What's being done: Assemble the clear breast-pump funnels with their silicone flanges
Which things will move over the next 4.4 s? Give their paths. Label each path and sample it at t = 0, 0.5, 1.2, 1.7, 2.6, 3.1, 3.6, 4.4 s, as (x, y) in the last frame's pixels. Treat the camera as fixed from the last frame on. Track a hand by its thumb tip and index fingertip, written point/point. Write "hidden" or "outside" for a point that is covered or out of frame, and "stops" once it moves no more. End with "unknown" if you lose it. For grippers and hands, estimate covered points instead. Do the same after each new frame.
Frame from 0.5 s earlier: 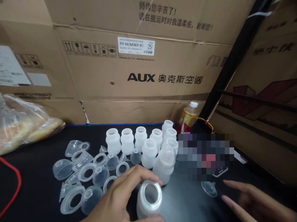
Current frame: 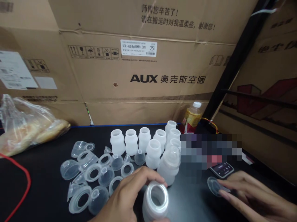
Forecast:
frosted white baby bottle: (155, 208) (154, 205) (151, 203) (150, 202) (153, 196) (154, 196) (154, 195) (153, 201)
left hand: outside/(163, 185) outside/(155, 191) (163, 220)/(159, 187) (160, 215)/(159, 187) (160, 217)/(158, 188) unknown

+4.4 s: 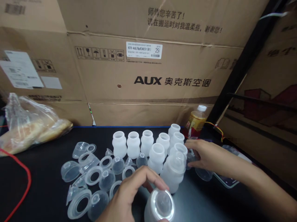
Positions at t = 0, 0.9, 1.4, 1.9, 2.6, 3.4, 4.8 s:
frosted white baby bottle: (158, 212) hidden hidden (157, 211) (156, 212) (159, 215) (148, 196)
clear screw collar ring: (162, 205) hidden hidden (163, 208) (161, 208) (163, 210) (150, 187)
clear silicone nipple: (163, 202) hidden hidden (167, 205) (163, 204) (166, 206) (151, 180)
clear dome bottle cap: (192, 158) (168, 165) (161, 192) (163, 195) (160, 197) (163, 202) (150, 182)
right hand: (190, 164)/(185, 158) (188, 199)/(183, 170) (167, 217)/(158, 199) (174, 221)/(164, 210) outside/(164, 212) outside/(158, 209) (196, 126)/(197, 127)

